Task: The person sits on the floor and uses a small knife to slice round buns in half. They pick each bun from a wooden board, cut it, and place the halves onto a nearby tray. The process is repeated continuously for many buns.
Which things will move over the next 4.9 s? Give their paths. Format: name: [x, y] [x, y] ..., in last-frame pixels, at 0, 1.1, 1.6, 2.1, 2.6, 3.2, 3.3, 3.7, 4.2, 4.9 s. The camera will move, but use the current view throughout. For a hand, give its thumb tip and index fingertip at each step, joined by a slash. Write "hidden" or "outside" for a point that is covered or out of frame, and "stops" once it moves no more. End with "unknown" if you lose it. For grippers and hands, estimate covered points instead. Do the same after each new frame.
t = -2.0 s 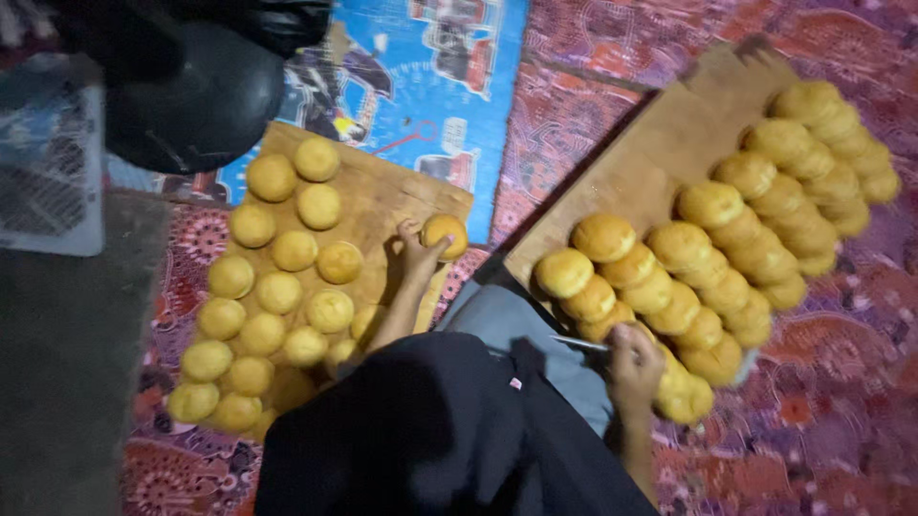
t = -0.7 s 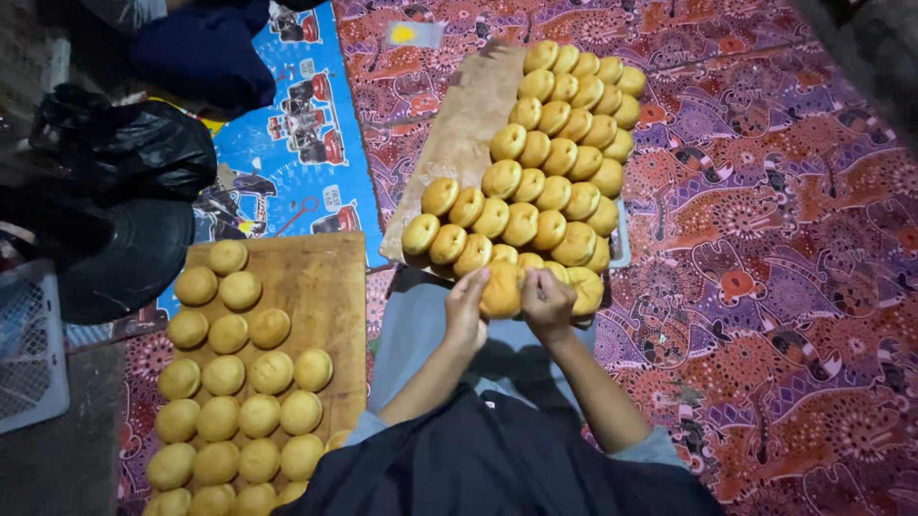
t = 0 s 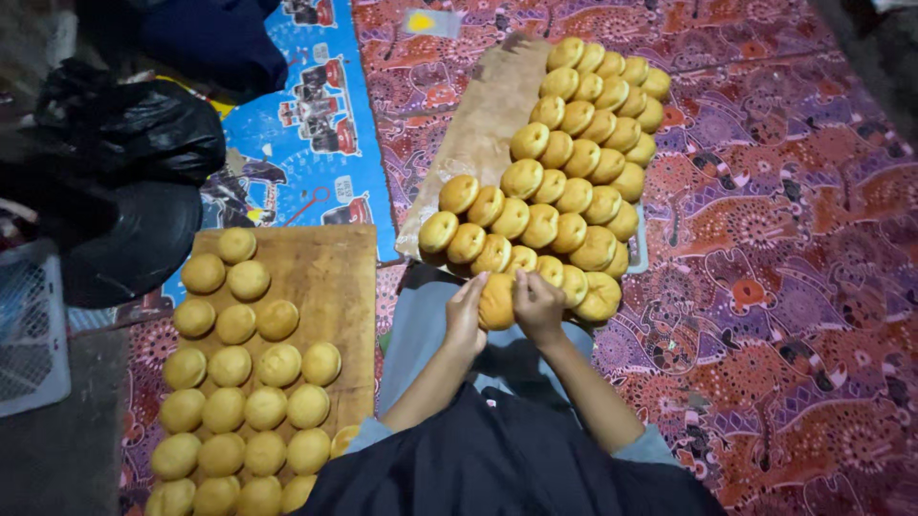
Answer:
small metal knife: hidden hidden hidden [620, 260] [667, 285] [555, 221] [545, 216] [474, 238] [503, 297] hidden
round golden bun: [496, 301] [483, 300] [496, 293] [501, 197] [482, 180] [502, 175] stops
round golden bun: [237, 245] [237, 245] [237, 245] [237, 245] [237, 245] [237, 245] [218, 231] [372, 212] [471, 280] [506, 310]
left hand: [480, 278]/[489, 274] [482, 272]/[494, 271] [482, 263]/[493, 259] [508, 223]/[511, 182] [484, 196]/[487, 160] [220, 251]/[191, 254] [249, 244]/[207, 238] [368, 224]/[368, 211] [470, 270]/[472, 253] [508, 276]/[513, 270]
right hand: [520, 274]/[521, 286] [500, 276]/[503, 284] [513, 261]/[516, 272] [647, 248]/[635, 253] [693, 269]/[678, 281] [580, 200]/[572, 219] [570, 196]/[561, 216] [485, 227]/[487, 231] [507, 294]/[516, 299] [527, 282]/[528, 296]

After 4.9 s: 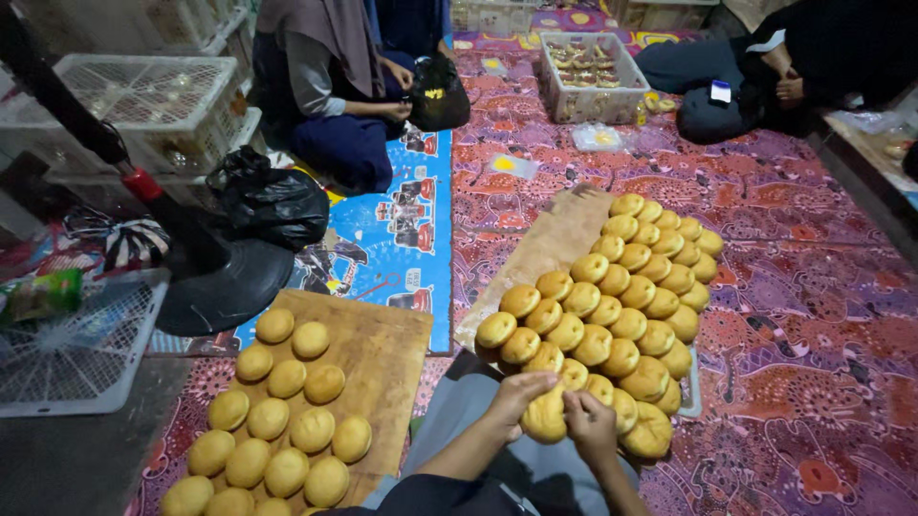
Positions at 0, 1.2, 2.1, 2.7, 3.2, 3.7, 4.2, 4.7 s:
small metal knife: hidden [719, 419] [708, 329] [699, 263] [570, 392] hidden hidden hidden
round golden bun: [545, 411] [550, 282] [540, 271] stops
round golden bun: [274, 325] [274, 325] [274, 325] [386, 343] [519, 364] [562, 436] [548, 438] [534, 424]
left hand: [551, 380]/[557, 377] [543, 316]/[545, 276] [424, 274]/[402, 256] [472, 273]/[458, 262] [497, 349]/[511, 340] [563, 423]/[571, 411] [545, 412]/[552, 404] [531, 398]/[540, 395]
right hand: [569, 392]/[568, 406] [751, 409]/[735, 413] unknown

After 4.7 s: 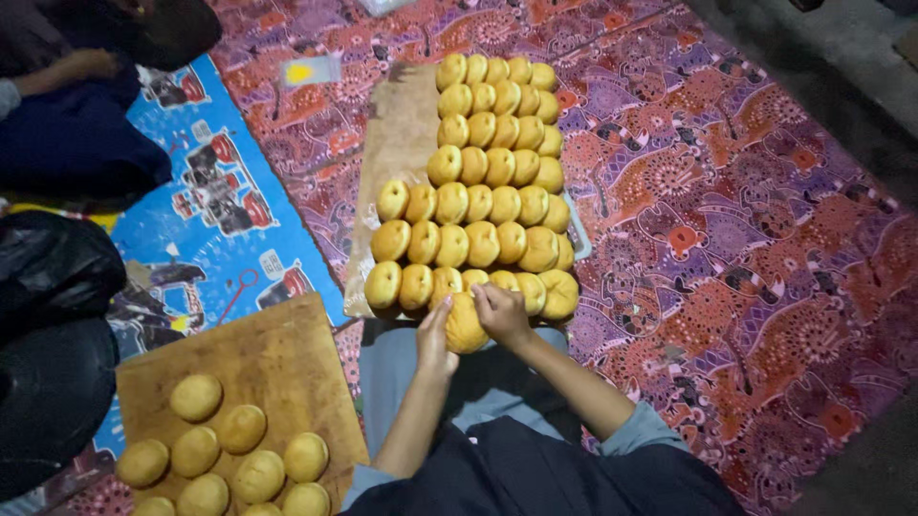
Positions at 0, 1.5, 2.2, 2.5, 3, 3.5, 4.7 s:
small metal knife: hidden [614, 257] [440, 281] [406, 325] [451, 319] hidden hidden
round golden bun: [463, 322] [413, 163] [417, 147] stops
round golden bun: [241, 429] [241, 429] [224, 410] [286, 358] [399, 323] [435, 314] [467, 304]
left hand: [449, 301]/[455, 293] [412, 196]/[392, 147] [252, 399]/[215, 407] [290, 356]/[282, 343] [372, 306]/[384, 290] [421, 286]/[427, 274] [442, 282]/[452, 273]
right hand: [474, 291]/[479, 301] [634, 236]/[623, 250] [446, 249]/[449, 264] [408, 308]/[413, 312] [461, 321]/[468, 319] [453, 291]/[461, 293] [473, 281]/[480, 293]

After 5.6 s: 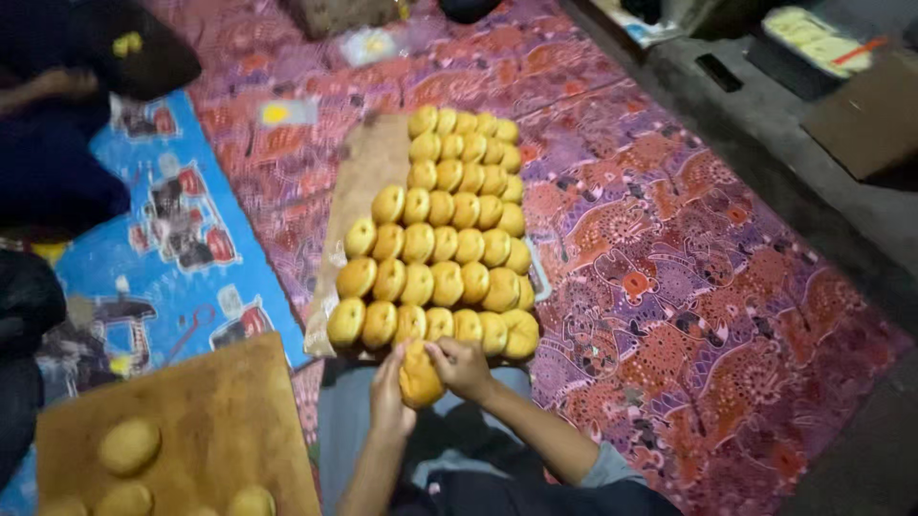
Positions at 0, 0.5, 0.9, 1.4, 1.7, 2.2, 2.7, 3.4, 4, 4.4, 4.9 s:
small metal knife: hidden hidden [540, 305] [539, 309] [520, 308] [388, 351] [384, 345] hidden hidden hidden hidden
round golden bun: [419, 374] [422, 344] [349, 210] [350, 221] [355, 214] stops
round golden bun: [129, 446] [129, 446] [129, 446] [129, 446] [129, 446] [93, 471] [321, 372] [411, 404] [411, 411] [410, 410] [428, 330]
left hand: [403, 353]/[416, 342] [435, 373]/[405, 315] [365, 243]/[341, 206] [365, 249]/[343, 218] [274, 295]/[258, 291] [119, 453]/[74, 477] [311, 380]/[298, 349] [400, 387]/[404, 363] [398, 386]/[404, 371] [397, 377]/[411, 371] [451, 360]/[424, 311]
right hand: [435, 349]/[440, 358] [454, 320]/[454, 321] [557, 289]/[549, 300] [559, 291]/[553, 300] [533, 288]/[526, 305] [395, 318]/[400, 334] [396, 347]/[401, 343] [443, 380]/[445, 377] [410, 377]/[419, 386] [411, 378]/[409, 377] [445, 311]/[452, 322]

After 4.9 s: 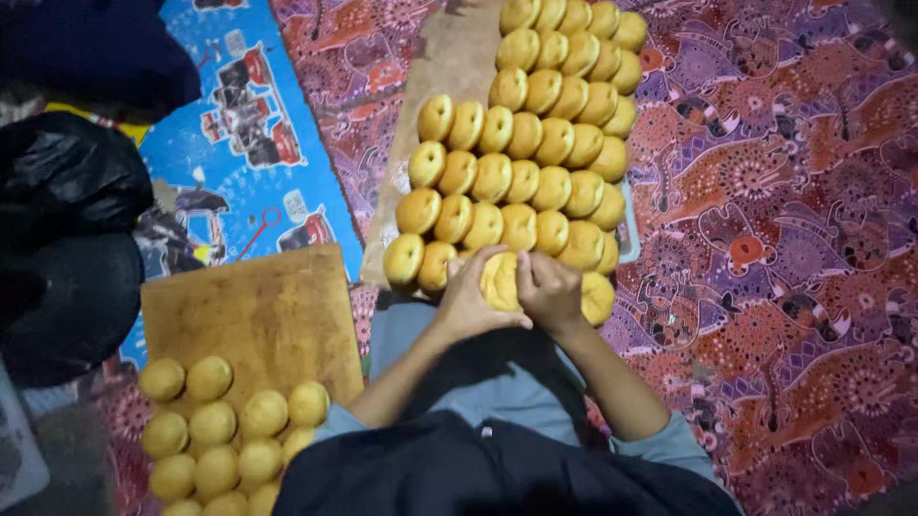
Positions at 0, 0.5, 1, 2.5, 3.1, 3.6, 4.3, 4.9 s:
small metal knife: hidden [679, 239] [647, 247] [462, 332] hidden hidden hidden [707, 254]
round golden bun: [502, 282] [485, 85] stops
round golden bun: [308, 404] [308, 404] [308, 404] [408, 339] [455, 349] [470, 346] [486, 301] [465, 75]
left hand: [521, 316]/[500, 255] [487, 112]/[488, 68] [353, 177]/[334, 159] [391, 323]/[394, 283] [453, 309]/[458, 293] [460, 303]/[467, 289] [501, 301]/[482, 262] [461, 112]/[453, 62]
right hand: [524, 262]/[529, 275] [720, 228]/[700, 235] [677, 233]/[662, 254] [479, 340]/[485, 335] [478, 322]/[488, 330] [481, 301]/[489, 310] [504, 269]/[508, 275] [742, 248]/[725, 250]

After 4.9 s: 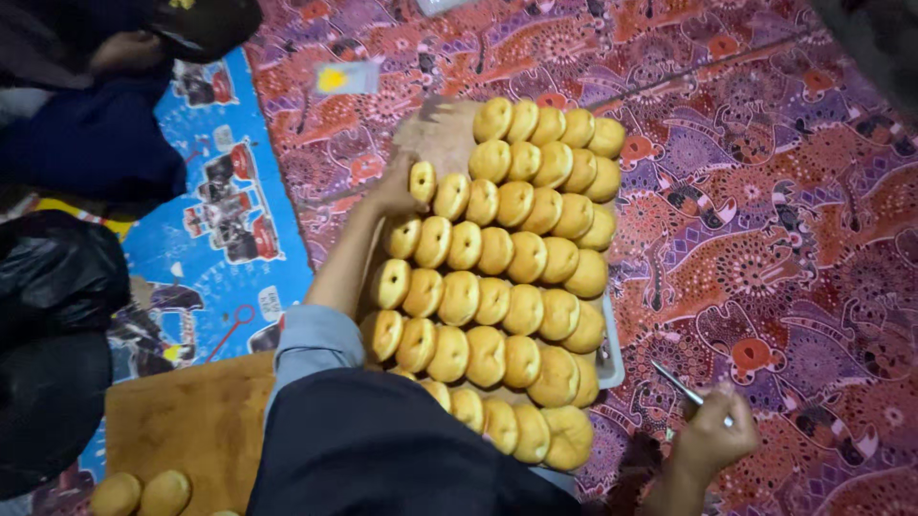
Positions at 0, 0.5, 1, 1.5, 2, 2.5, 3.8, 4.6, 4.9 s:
small metal knife: [686, 388] [633, 396] [466, 439] [437, 465] outside hidden hidden hidden hidden
round golden bun: outside outside outside [234, 483] [322, 500] outside [417, 495] [449, 475] [452, 492]
left hand: [426, 208]/[418, 158] [342, 243]/[316, 218] outside [238, 462]/[215, 462] [286, 481]/[318, 447] [364, 512]/[364, 467] [413, 448]/[425, 427] [436, 451]/[444, 424] outside/[444, 441]
right hand: [724, 387]/[706, 387] [662, 380]/[645, 392] [475, 407]/[482, 424] [438, 440]/[444, 448] outside outside [426, 450]/[433, 449] [474, 443]/[476, 448] [488, 450]/[491, 454]

